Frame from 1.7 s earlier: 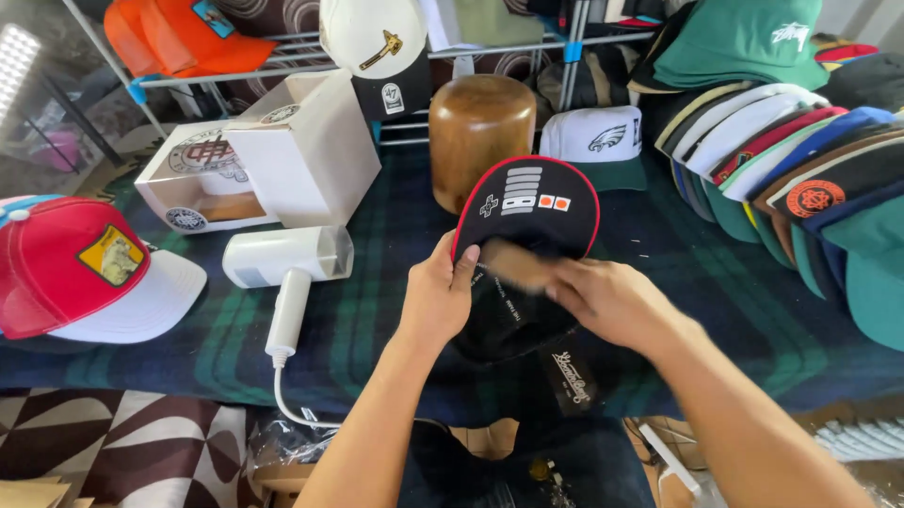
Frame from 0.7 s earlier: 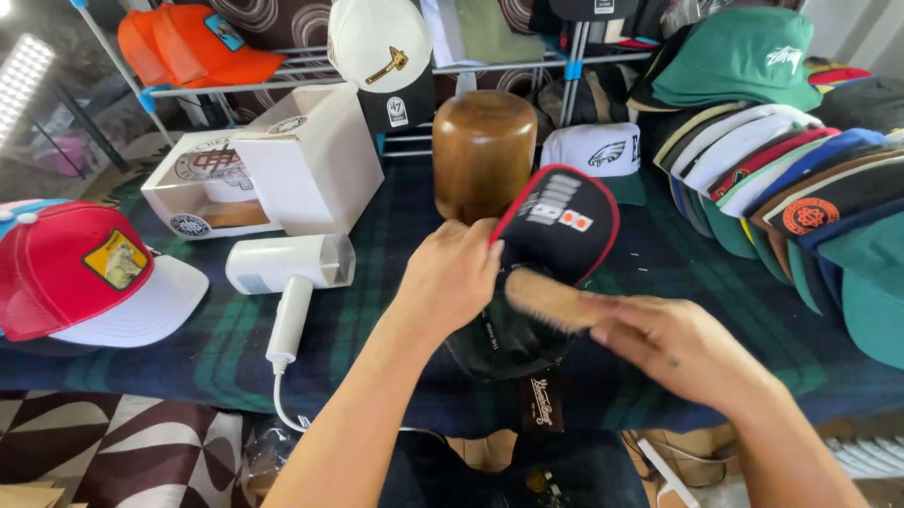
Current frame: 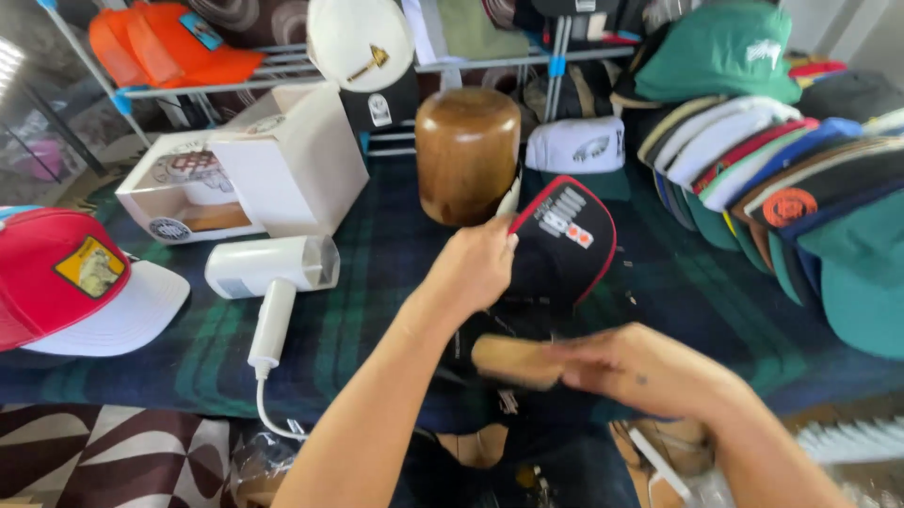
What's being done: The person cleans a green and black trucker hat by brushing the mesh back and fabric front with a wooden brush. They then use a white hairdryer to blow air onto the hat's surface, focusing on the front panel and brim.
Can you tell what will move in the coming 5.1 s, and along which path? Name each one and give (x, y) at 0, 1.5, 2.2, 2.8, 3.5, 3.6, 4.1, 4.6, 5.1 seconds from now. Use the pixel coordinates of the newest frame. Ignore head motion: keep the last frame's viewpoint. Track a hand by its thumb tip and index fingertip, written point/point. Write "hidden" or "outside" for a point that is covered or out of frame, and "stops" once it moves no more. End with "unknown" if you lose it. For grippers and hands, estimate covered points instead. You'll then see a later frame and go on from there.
wooden brush: (534, 361) (544, 313) (541, 360) (524, 324) (545, 381) (553, 327) (512, 375) (554, 310) (506, 366)
left hand: (511, 238)/(517, 231) (502, 257)/(513, 227) (494, 256)/(499, 226) (494, 249)/(502, 222) (489, 255)/(497, 227) (500, 267)/(511, 233) (500, 266)/(507, 235) (492, 265)/(498, 238) (474, 260)/(477, 233)
right hand: (568, 376)/(541, 355) (558, 338)/(556, 330) (571, 385)/(549, 363) (536, 349)/(528, 339) (582, 399)/(555, 375) (585, 360)/(564, 326) (526, 395)/(508, 385) (575, 337)/(560, 318) (531, 384)/(503, 368)

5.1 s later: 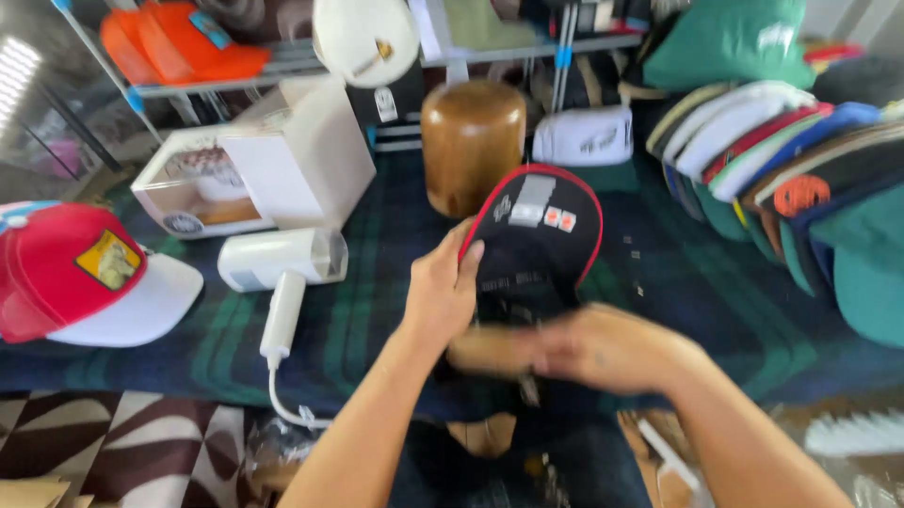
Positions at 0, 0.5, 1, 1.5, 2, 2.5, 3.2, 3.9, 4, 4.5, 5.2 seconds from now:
green and black trucker hat: (528, 261) (473, 225) (505, 278) (497, 308) (472, 295) (513, 279) (512, 282) (489, 294) (507, 288) (520, 298) (522, 282)
wooden brush: (511, 350) (542, 278) (508, 318) (577, 288) (558, 249) (487, 279) (481, 298) (491, 325) (498, 305) (514, 291) (511, 313)
left hand: (477, 246)/(480, 219) (411, 257)/(383, 241) (442, 337)/(427, 326) (443, 372)/(418, 355) (415, 361)/(380, 330) (477, 348)/(474, 340) (485, 360)/(481, 349) (478, 363)/(469, 350) (481, 364)/(479, 363) (487, 362)/(483, 348) (475, 319)/(466, 303)
right hand: (536, 367)/(509, 352) (571, 317)/(560, 282) (534, 353)/(523, 321) (599, 314)/(590, 279) (589, 281)/(573, 247) (516, 306)/(504, 293) (518, 329)/(508, 320) (525, 354)/(503, 333) (519, 332)/(513, 319) (544, 323)/(527, 303) (532, 347)/(516, 311)

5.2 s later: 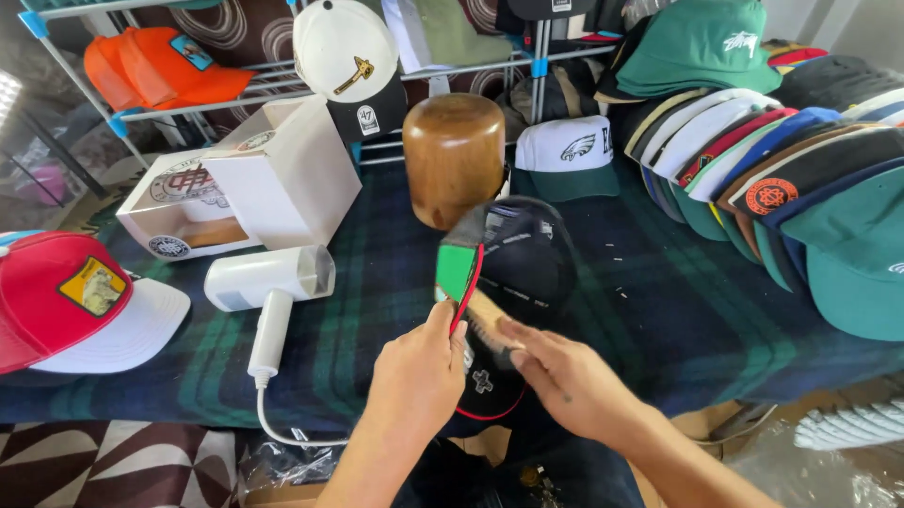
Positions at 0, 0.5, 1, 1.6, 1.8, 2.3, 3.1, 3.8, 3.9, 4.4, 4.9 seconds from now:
green and black trucker hat: (506, 294) (485, 331) (482, 324) (478, 308) (468, 317) (469, 303) (465, 273) (490, 282) (489, 276) (487, 259) (516, 266)
wooden brush: (497, 325) (542, 309) (527, 327) (480, 356) (547, 296) (475, 356) (469, 340) (508, 284) (526, 297) (509, 394) (466, 324)
left hand: (460, 331)/(452, 316) (420, 344)/(416, 339) (459, 404)/(382, 361) (433, 370)/(414, 335) (416, 370)/(399, 342) (413, 328)/(407, 313) (422, 238)/(425, 225) (472, 211)/(474, 203) (453, 220)/(458, 212) (423, 206)/(422, 198) (454, 322)/(442, 302)
right hand: (518, 358)/(502, 323) (570, 329)/(557, 312) (544, 356)/(530, 321) (514, 397)/(490, 363) (571, 326)/(561, 293) (501, 382)/(475, 354) (493, 347)/(479, 341) (535, 298)/(517, 276) (555, 316)/(538, 292) (550, 400)/(518, 366) (495, 335)/(490, 342)

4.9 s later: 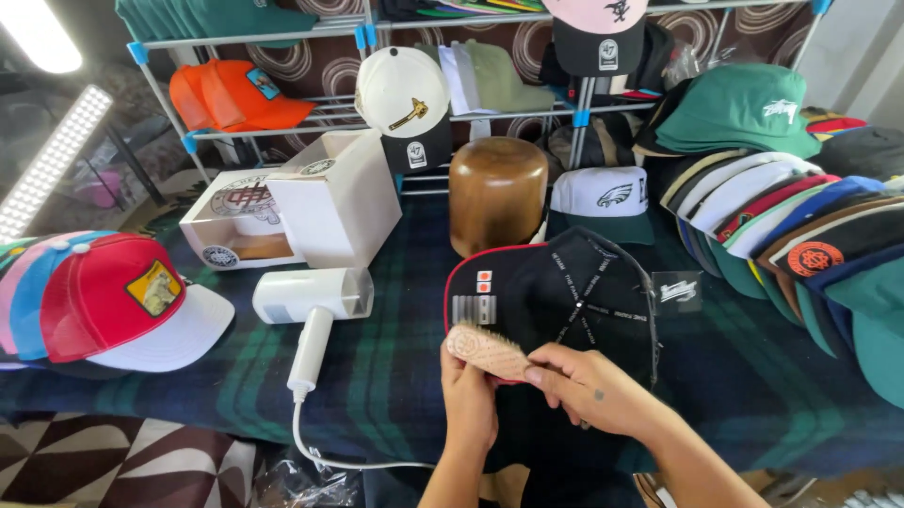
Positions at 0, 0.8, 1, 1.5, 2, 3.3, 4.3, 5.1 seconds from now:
green and black trucker hat: (554, 308) (546, 305) (558, 295) (549, 305) (552, 296) (550, 312) (530, 303) (496, 329)
wooden brush: (503, 360) (543, 235) (489, 336) (530, 245) (489, 338) (526, 405) (530, 467) (673, 338)
left hand: (488, 356)/(478, 336) (492, 354)/(479, 339) (496, 357)/(487, 336) (495, 356)/(483, 345) (494, 356)/(485, 340) (458, 319)/(464, 316) (441, 320)/(447, 317) (510, 420)/(521, 392)
right hand: (532, 373)/(525, 380) (555, 254)/(563, 274) (510, 342)/(526, 352) (545, 265)/(553, 288) (508, 343)/(518, 352) (553, 401)/(554, 406) (563, 465)/(582, 477) (674, 343)/(685, 320)

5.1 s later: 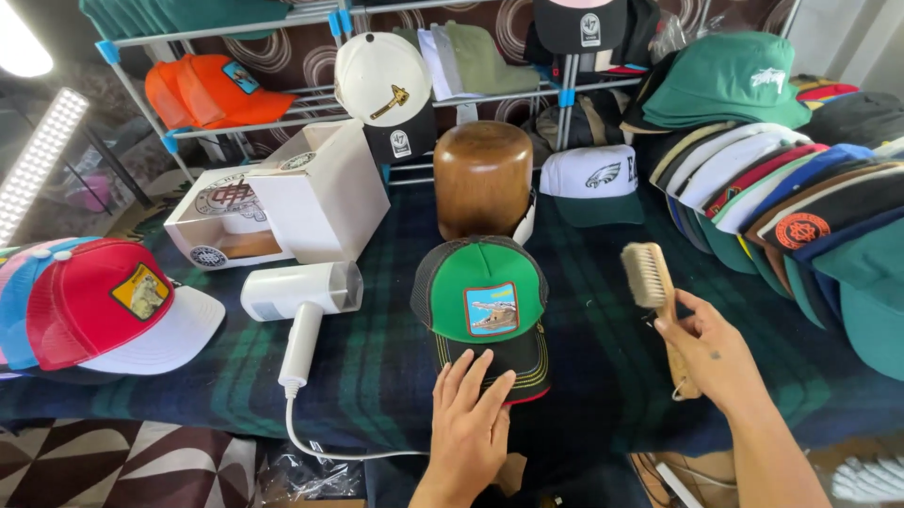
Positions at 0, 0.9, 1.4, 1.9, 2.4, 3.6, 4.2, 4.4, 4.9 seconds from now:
green and black trucker hat: (483, 313) (460, 268) (470, 296) (479, 300) (467, 295) (454, 307) (453, 306) (449, 312) (462, 305)
wooden brush: (661, 313) (624, 281) stops
black and white patterned hat insert: (525, 223) (506, 241) (495, 250) (490, 294) (470, 305) (474, 273) (469, 283) (462, 293) (481, 285)
left hand: (500, 402)/(510, 375) (439, 344)/(425, 337) (487, 373)/(485, 370) (470, 306)/(466, 287) (447, 284)/(444, 283) (438, 266)/(432, 265) (422, 289)/(427, 284) (416, 297)/(419, 284) (450, 316)/(442, 299)
right hand: (661, 319)/(673, 294) (513, 239)/(516, 234) (554, 248)/(550, 226) (507, 275)/(502, 275) (484, 277)/(485, 276) (447, 360)/(435, 331) (446, 354)/(440, 334) (459, 360)/(465, 330) (478, 336)/(492, 319)

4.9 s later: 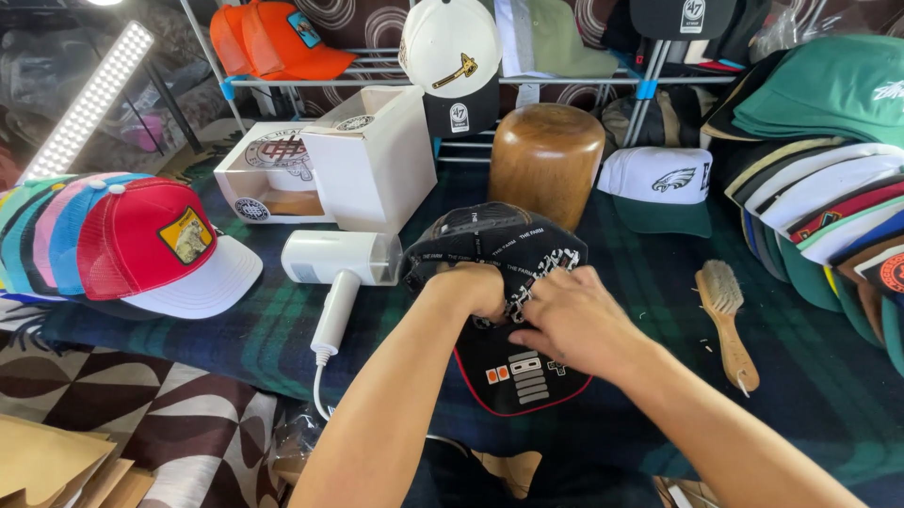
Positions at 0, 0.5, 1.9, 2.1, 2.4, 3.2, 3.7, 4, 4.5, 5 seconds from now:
green and black trucker hat: (506, 303) (514, 300) (504, 302) (512, 301) (522, 303) (511, 311) (514, 317) (511, 319) (512, 322) (518, 324)
black and white patterned hat insert: (528, 285) (534, 289) (535, 269) (541, 273) (551, 284) (519, 314) (515, 320) (510, 323) stops
left hand: (492, 313)/(484, 292) (498, 325)/(531, 278) (534, 283)/(538, 233) (539, 285)/(551, 234) (524, 305)/(558, 273) (511, 380)/(489, 336) (503, 370)/(485, 325) (502, 374)/(481, 301) (504, 372)/(476, 321) (508, 387)/(473, 300)
right hand: (520, 339)/(536, 323) (547, 329)/(550, 323) (544, 324)/(543, 326) (547, 327)/(547, 328) (575, 294)/(591, 291) (551, 294)/(556, 294) (524, 336)/(542, 298) (516, 369)/(533, 299) (515, 375)/(535, 299) (507, 345)/(519, 291)

